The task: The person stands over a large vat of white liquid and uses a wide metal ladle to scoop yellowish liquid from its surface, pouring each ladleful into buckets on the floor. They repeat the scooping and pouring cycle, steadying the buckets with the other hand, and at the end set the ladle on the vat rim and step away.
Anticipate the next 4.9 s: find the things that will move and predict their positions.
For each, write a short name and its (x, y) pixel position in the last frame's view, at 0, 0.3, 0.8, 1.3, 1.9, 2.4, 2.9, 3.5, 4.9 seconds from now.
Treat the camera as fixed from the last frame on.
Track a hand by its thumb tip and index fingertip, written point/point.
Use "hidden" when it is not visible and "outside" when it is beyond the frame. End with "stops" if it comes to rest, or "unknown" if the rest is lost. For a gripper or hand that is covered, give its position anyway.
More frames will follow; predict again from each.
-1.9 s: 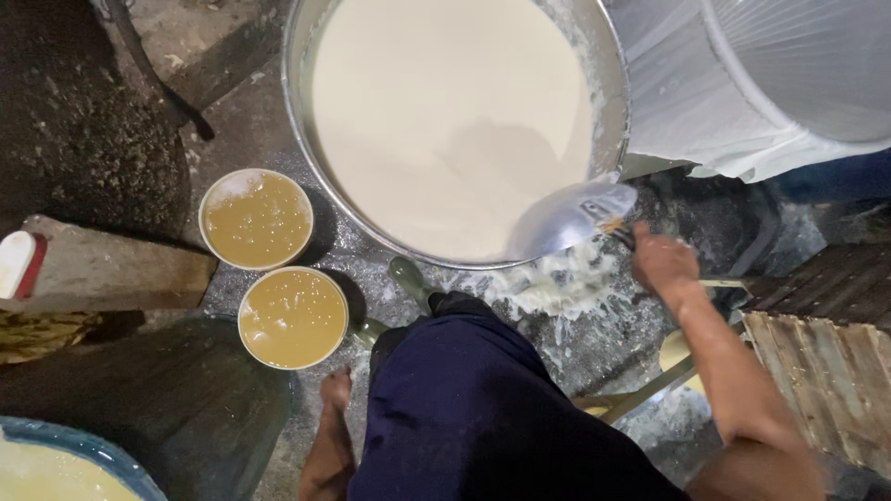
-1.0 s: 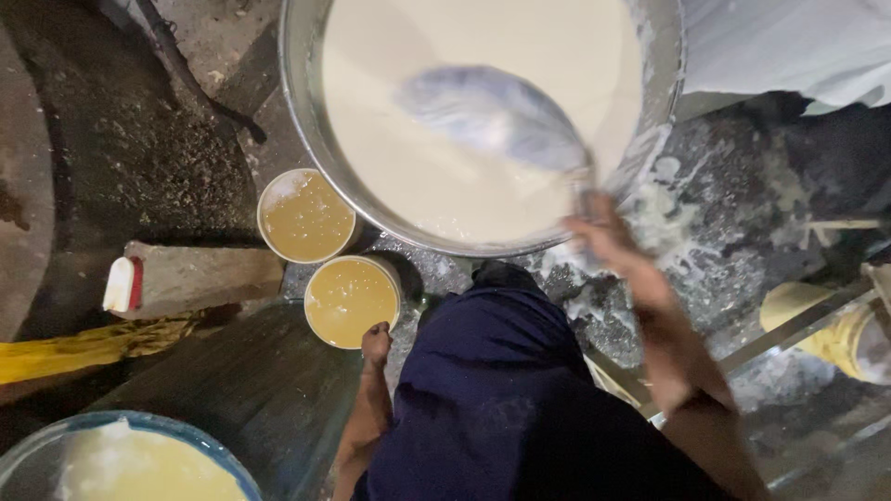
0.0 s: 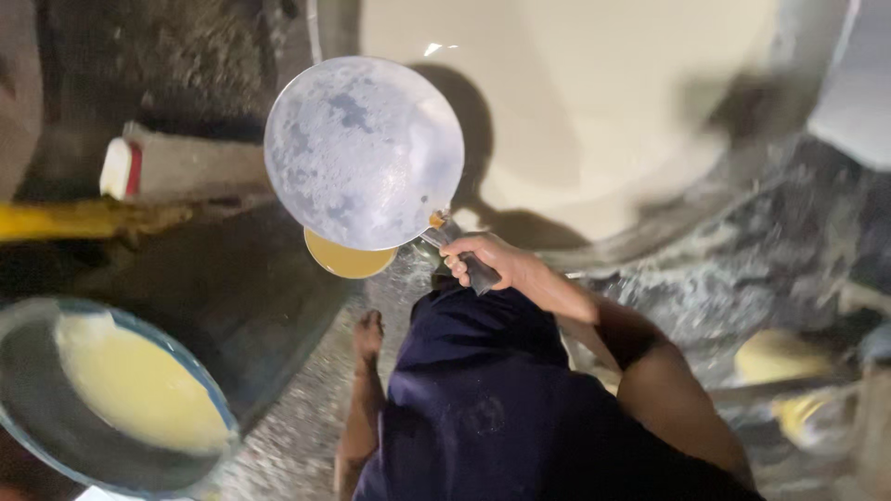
wide metal ladle: (366, 154) (371, 140) (137, 165) outside (192, 345) (174, 388) (173, 304) (449, 71) outside
left hand: (380, 301)/(383, 303) (367, 295)/(364, 291) (309, 367)/(318, 356) (240, 428)/(253, 442) (256, 439)/(265, 449) (261, 445)/(273, 451) (269, 442)/(281, 446) (300, 316)/(302, 315) (369, 224)/(354, 206)
right hand: (447, 247)/(448, 251) (463, 232)/(467, 233) (353, 250)/(339, 249) (139, 312)/(143, 306) (243, 338)/(244, 331) (228, 386)/(226, 377) (268, 348)/(273, 341) (514, 180)/(524, 183) (579, 123)/(583, 120)

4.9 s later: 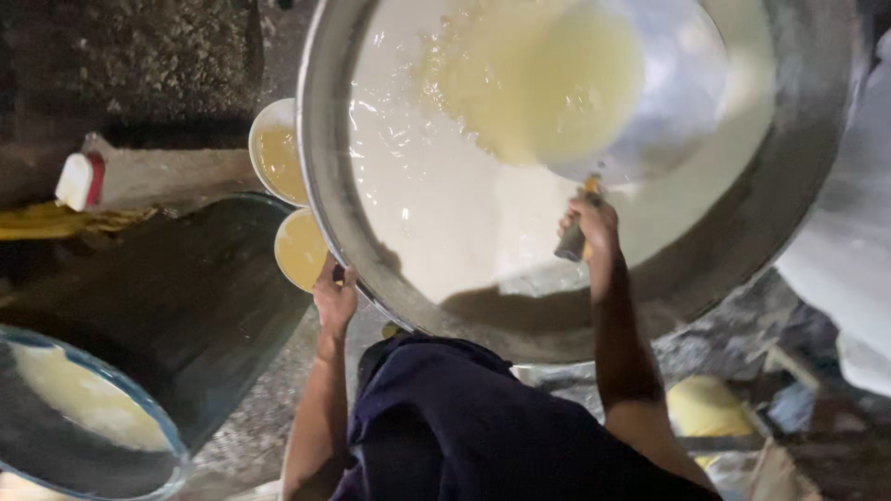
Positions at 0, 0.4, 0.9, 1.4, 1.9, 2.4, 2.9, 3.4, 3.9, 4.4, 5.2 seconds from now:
wide metal ladle: (613, 77) (846, 116) outside outside (126, 340) (130, 396) (100, 345) (395, 152) (561, 69) (554, 83) (827, 214)
left hand: (352, 269)/(339, 248) (357, 243)/(342, 225) (204, 340)/(176, 339) (162, 453)/(151, 465) (182, 450)/(175, 460) (189, 457)/(176, 468) (191, 463)/(175, 471) (213, 393)/(203, 398) (355, 264)/(330, 236) (343, 273)/(317, 244) (355, 245)/(330, 214)
right hand: (572, 203)/(576, 200) (661, 171)/(672, 169) (467, 108)/(482, 91) (95, 340)/(94, 331) (186, 346)/(189, 340) (182, 402)/(183, 393) (202, 404)/(205, 399) (473, 266)/(486, 281) (539, 196)/(540, 199) (522, 189)/(527, 192) (732, 251)/(757, 260)

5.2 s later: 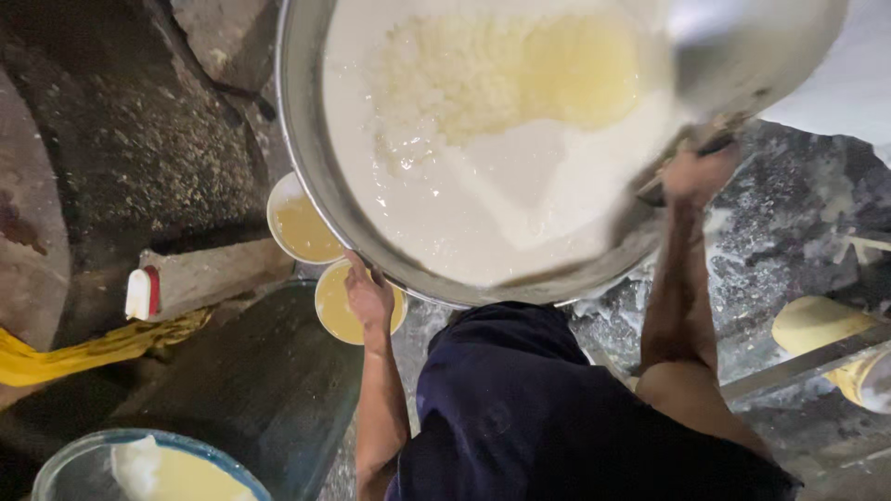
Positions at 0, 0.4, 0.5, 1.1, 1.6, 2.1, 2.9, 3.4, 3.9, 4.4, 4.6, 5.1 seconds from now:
wide metal ladle: (752, 53) (627, 34) (520, 23) (392, 115) (477, 173) (578, 213) (669, 85) (667, 112) (640, 137) (605, 145) (577, 137) (496, 129)
left hand: (376, 270)/(346, 249) (382, 268)/(355, 246) (386, 291)/(369, 277) (407, 394)/(404, 390) (390, 296)/(367, 275) (431, 268)/(385, 233) (423, 275)/(379, 240) stops
right hand: (696, 126)/(720, 122) (632, 147)/(684, 111) (572, 145)/(602, 114) (458, 173)/(467, 140) (540, 235)/(548, 205) (636, 267)/(643, 252) (733, 174)/(767, 142) (632, 174)/(672, 167) (607, 210)/(637, 209) (578, 217)/(602, 217) (559, 211)/(583, 208) (506, 196)/(531, 181)

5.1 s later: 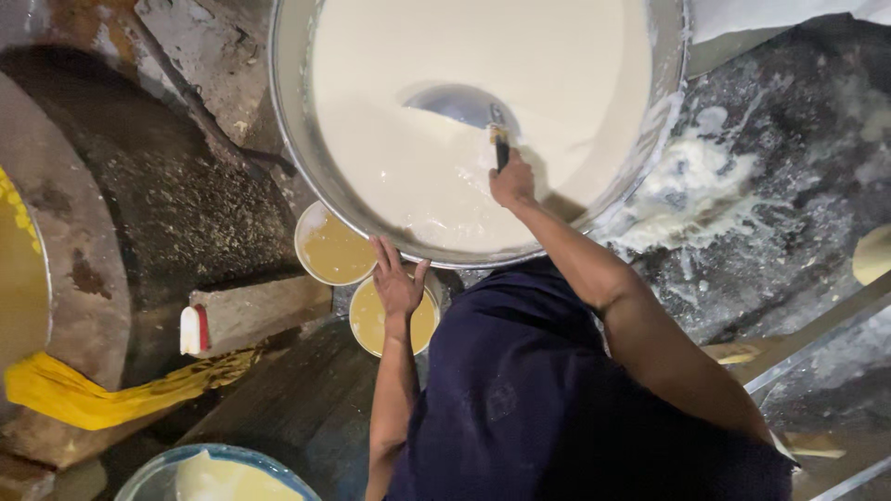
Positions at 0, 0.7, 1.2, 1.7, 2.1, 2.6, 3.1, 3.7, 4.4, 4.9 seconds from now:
wide metal ladle: (464, 107) (412, 165) (458, 191) (526, 199) (589, 183) (676, 147) (765, 142) (372, 180) (335, 293) (392, 302)
left hand: (430, 259)/(379, 234) (432, 254)/(382, 230) (440, 256)/(385, 232) (444, 254)/(389, 232) (446, 249)/(391, 229) (447, 249)/(395, 229) (437, 259)/(393, 238) (300, 438)/(279, 460) (330, 478)/outside (340, 492)/outside
right hand: (489, 166)/(510, 147) (470, 194)/(467, 167) (528, 219)/(519, 186) (604, 228)/(594, 201) (681, 219)/(676, 180) (832, 193)/(830, 141) outside (456, 260)/(446, 235) (393, 309)/(392, 289) (430, 316)/(431, 307)

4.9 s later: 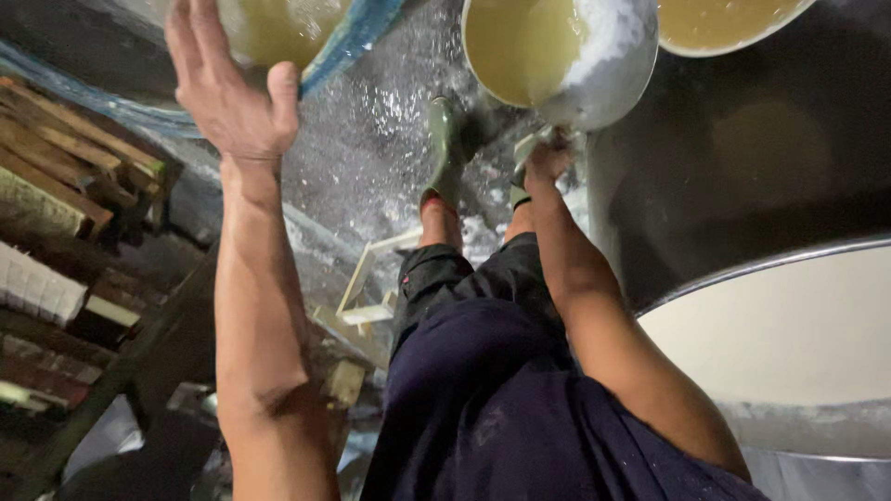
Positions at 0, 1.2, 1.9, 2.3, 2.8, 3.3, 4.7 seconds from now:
wide metal ladle: (582, 56) (536, 272) (587, 464) (584, 447) (520, 379) (563, 432) (638, 484)
left hand: (287, 67)/outside outside (378, 234)/(354, 187) (386, 241)/(375, 217) (441, 278)/(431, 246) (401, 262)/(377, 264) (424, 263)/(408, 230)
right hand: (538, 131)/(551, 135) (458, 316)/(455, 330) (541, 440)/(537, 441) (541, 422)/(543, 424) (497, 376)/(493, 371) (563, 413)/(564, 410) (560, 445)/(571, 467)

